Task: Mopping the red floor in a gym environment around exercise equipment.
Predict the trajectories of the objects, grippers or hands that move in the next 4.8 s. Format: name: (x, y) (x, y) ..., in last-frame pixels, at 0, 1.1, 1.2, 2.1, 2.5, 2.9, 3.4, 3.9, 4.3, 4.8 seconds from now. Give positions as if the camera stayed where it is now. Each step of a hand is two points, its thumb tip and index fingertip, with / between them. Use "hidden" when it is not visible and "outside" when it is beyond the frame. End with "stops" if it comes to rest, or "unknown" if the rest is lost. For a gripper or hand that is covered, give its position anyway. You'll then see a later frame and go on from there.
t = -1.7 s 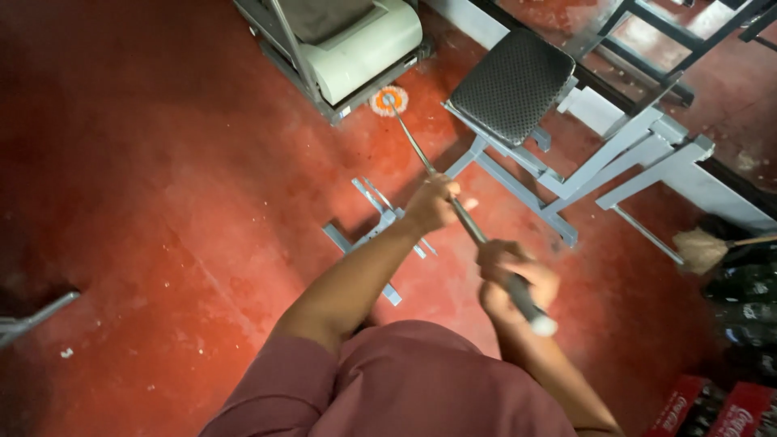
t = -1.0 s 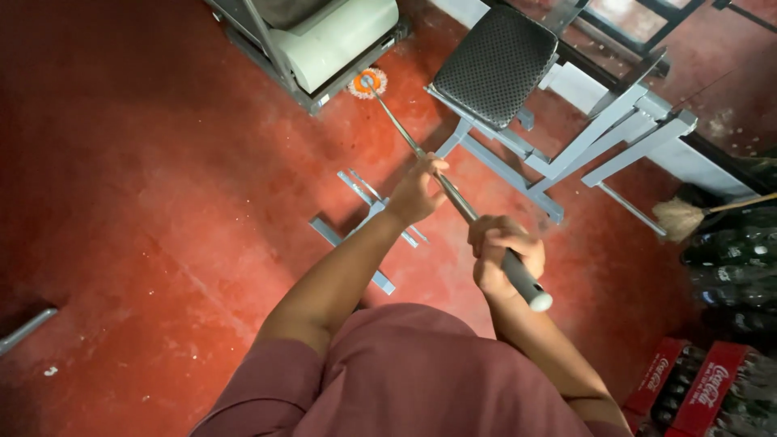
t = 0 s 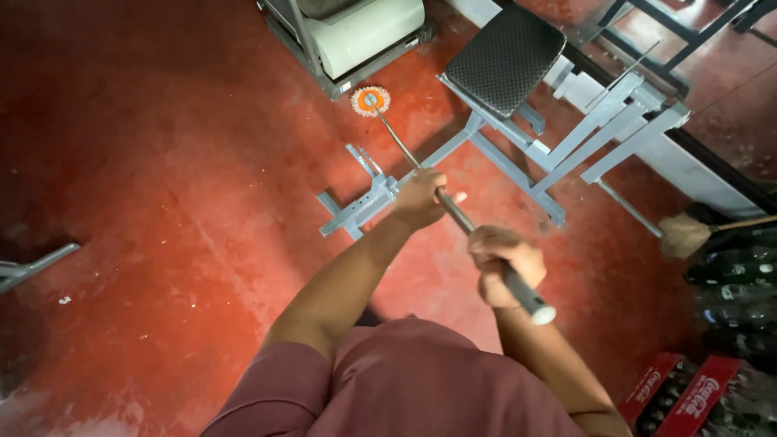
spin mop with metal handle and round orange-white head: (416, 165) (340, 224) (339, 219) (366, 190) (386, 191) (425, 208) (356, 235) (402, 200) (462, 143) (466, 144)
left hand: (448, 197)/(440, 194) (394, 260)/(384, 247) (391, 254)/(386, 237) (407, 252)/(397, 205) (434, 245)/(423, 211) (448, 246)/(448, 227) (408, 261)/(390, 269) (464, 253)/(443, 224) (470, 228)/(452, 183) (474, 220)/(461, 174)
right hand: (481, 256)/(471, 249) (383, 345)/(363, 353) (380, 332)/(357, 337) (401, 288)/(374, 296) (420, 303)/(392, 310) (397, 304)/(377, 302) (383, 411)/(361, 413) (470, 337)/(448, 335) (488, 212)/(480, 213) (487, 208)/(482, 212)

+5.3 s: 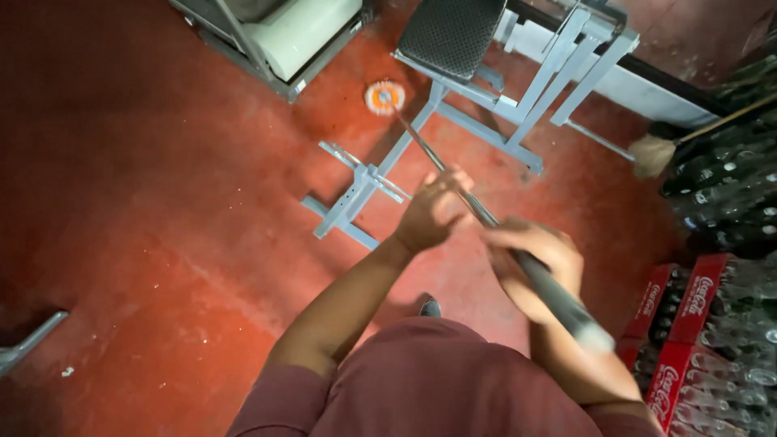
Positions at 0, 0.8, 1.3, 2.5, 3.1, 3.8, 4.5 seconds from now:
spin mop with metal handle and round orange-white head: (437, 163) (375, 282) (394, 239) (424, 257) (426, 248) (543, 239) (492, 197)
left hand: (476, 216)/(471, 189) (408, 344)/(426, 307) (431, 280)/(446, 249) (496, 326)/(480, 288) (490, 281)/(470, 261) (583, 268)/(561, 236) (527, 219)/(505, 207)
right hand: (488, 254)/(484, 243) outside (432, 393)/(420, 347) outside/(560, 421) (609, 422)/(543, 348) outside/(711, 338) (672, 271)/(598, 243)

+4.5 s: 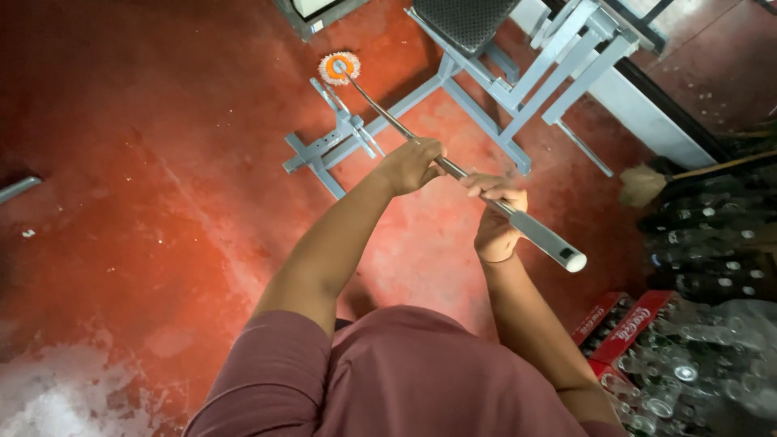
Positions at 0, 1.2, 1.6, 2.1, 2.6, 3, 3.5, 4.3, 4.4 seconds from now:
spin mop with metal handle and round orange-white head: (409, 136) (264, 93) (184, 107) (206, 122) (216, 140) (244, 170) (271, 237) (252, 271) (243, 261)
left hand: (447, 174)/(436, 162) (300, 137)/(288, 101) (288, 174)/(270, 137) (292, 193)/(271, 152) (290, 196)/(260, 142) (317, 206)/(304, 195) (335, 257)/(322, 248) (324, 289)/(309, 282) (316, 283)/(302, 274)
right hand: (534, 232)/(486, 197) (291, 127)/(292, 123) (230, 152)/(229, 157) (264, 180)/(248, 178) (210, 208)/(208, 213) (249, 259)/(245, 256) (276, 349)/(257, 349) (230, 408)/(212, 409) (224, 388)/(205, 392)

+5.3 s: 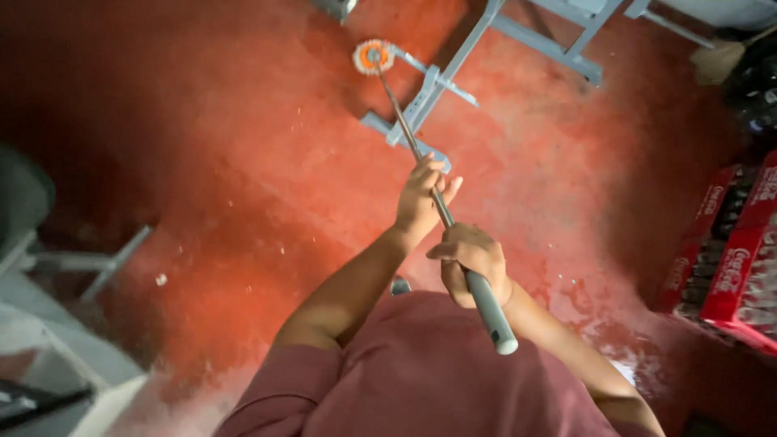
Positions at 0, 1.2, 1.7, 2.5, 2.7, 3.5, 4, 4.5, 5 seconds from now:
spin mop with metal handle and round orange-white head: (416, 151) (359, 209) (253, 164) (229, 215) (212, 263) (193, 266) (235, 223) (123, 164) (134, 198)
left hand: (461, 178)/(439, 189) (404, 232)/(385, 242) (320, 218)/(322, 171) (308, 264)/(292, 254) (303, 303)/(285, 297) (276, 278)/(265, 282) (311, 258)/(306, 259) (205, 208)/(194, 214) (224, 234)/(214, 239)
right hand: (451, 251)/(431, 256) (342, 317)/(328, 313) (248, 230)/(239, 225) (142, 343)/(132, 335) (98, 430)/(90, 416) outside/(118, 411) (103, 360)/(94, 353) (31, 289)/(65, 282) (47, 339)/(56, 331)

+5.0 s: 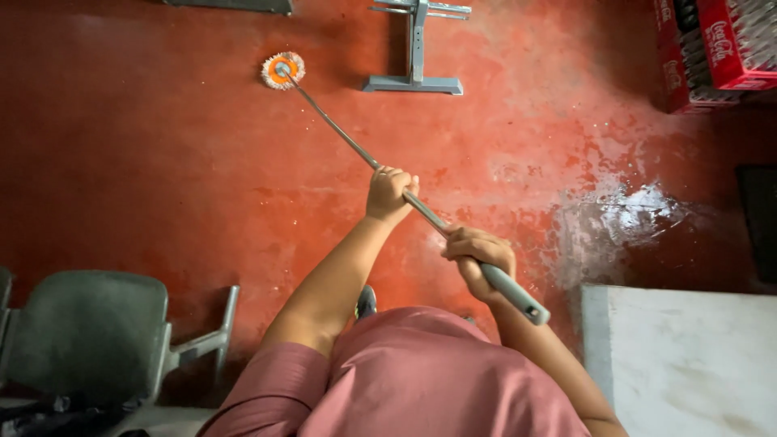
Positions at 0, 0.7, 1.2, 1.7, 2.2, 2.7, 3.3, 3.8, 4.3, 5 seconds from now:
spin mop with metal handle and round orange-white head: (370, 161) (570, 244) (748, 303) (655, 170) (610, 63) (619, 33) outside outside outside outside
left hand: (417, 180)/(408, 191) (620, 258)/(606, 270) (764, 342)/(757, 350) (669, 213)/(655, 215) (586, 126)/(595, 106) (610, 103)/(618, 63) (706, 25)/(692, 19) outside/(658, 0) outside/(625, 4) (617, 30)/(611, 31)
right hand: (460, 255)/(444, 259) outside outside (762, 287)/(759, 279) (678, 141)/(665, 130) (664, 102)/(656, 94) (769, 17)/(748, 13) outside outside outside/(731, 1)

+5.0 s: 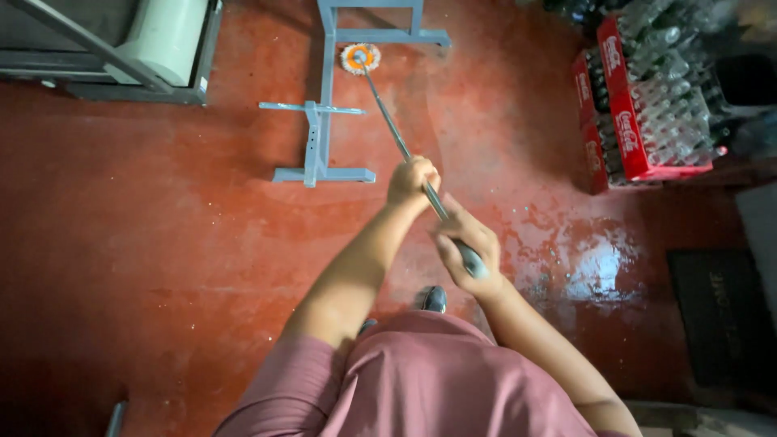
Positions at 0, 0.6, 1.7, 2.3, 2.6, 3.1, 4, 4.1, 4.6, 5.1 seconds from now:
spin mop with metal handle and round orange-white head: (402, 147) (367, 154) (412, 153) (447, 155) (444, 142) (449, 148) (472, 159) (476, 153) (522, 181) (521, 162)
left hand: (436, 177)/(430, 179) (408, 226)/(396, 179) (467, 236)/(464, 198) (464, 233)/(482, 188) (452, 223)/(470, 164) (448, 222)/(470, 171) (460, 227)/(469, 169) (470, 222)/(458, 171) (512, 235)/(500, 180) (483, 243)/(470, 193)
right hand: (438, 239)/(431, 236) (404, 230)/(398, 221) (435, 218)/(427, 223) (476, 237)/(467, 244) (466, 212)/(461, 220) (462, 222)/(460, 227) (477, 230)/(475, 242) (488, 212)/(489, 230) (565, 242)/(541, 252) (539, 222)/(532, 220)

